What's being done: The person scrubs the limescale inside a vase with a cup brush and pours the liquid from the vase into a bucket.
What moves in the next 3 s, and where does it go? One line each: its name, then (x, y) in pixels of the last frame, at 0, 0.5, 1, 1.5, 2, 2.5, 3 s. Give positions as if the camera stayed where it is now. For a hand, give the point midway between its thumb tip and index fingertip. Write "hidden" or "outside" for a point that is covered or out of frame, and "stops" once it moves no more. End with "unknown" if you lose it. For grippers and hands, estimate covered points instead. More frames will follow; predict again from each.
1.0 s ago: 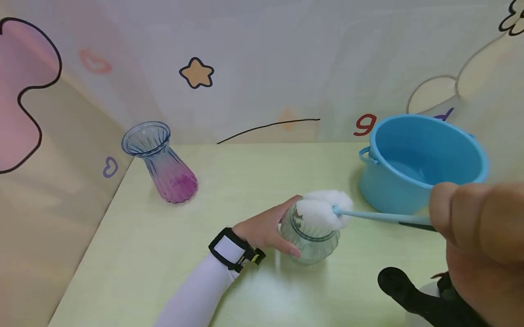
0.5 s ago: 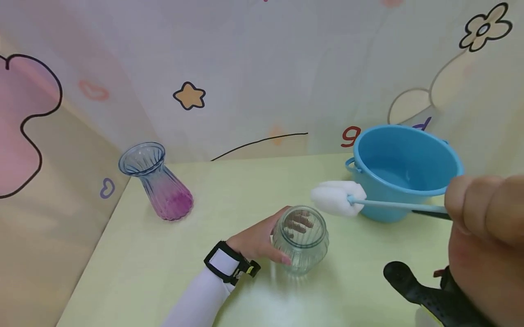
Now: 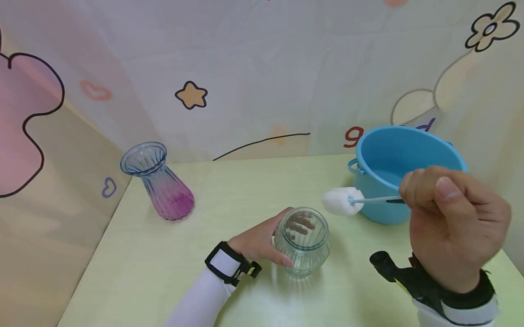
cup brush with white sponge head and blue handle: (370, 201) (348, 193) (340, 186) (337, 191) (338, 195) (342, 202) (339, 211)
right hand: (423, 194) (369, 184) (351, 189) (351, 191) (345, 194) (355, 207) (353, 226)

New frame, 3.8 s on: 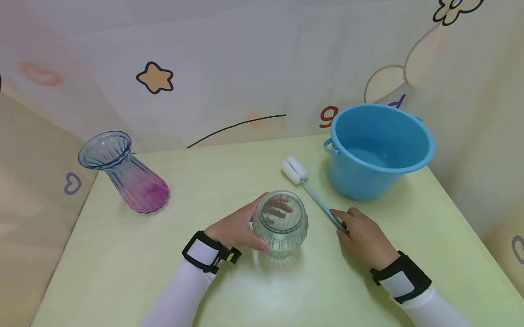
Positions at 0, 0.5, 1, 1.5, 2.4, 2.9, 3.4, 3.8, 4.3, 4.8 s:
cup brush with white sponge head and blue handle: (318, 200) (308, 205) stops
round clear ribbed glass vase: (280, 223) (280, 224) (280, 224) (280, 223) (281, 225) (280, 225) (274, 219) (249, 191) (224, 173) (208, 159)
left hand: (284, 218) (283, 217) (281, 222) (281, 225) (281, 228) (282, 228) (278, 219) (253, 194) (231, 177) (216, 163)
right hand: (333, 217) (319, 215) (284, 224) (278, 224) (278, 229) (278, 229) (275, 219) (258, 195) (239, 179) (224, 166)

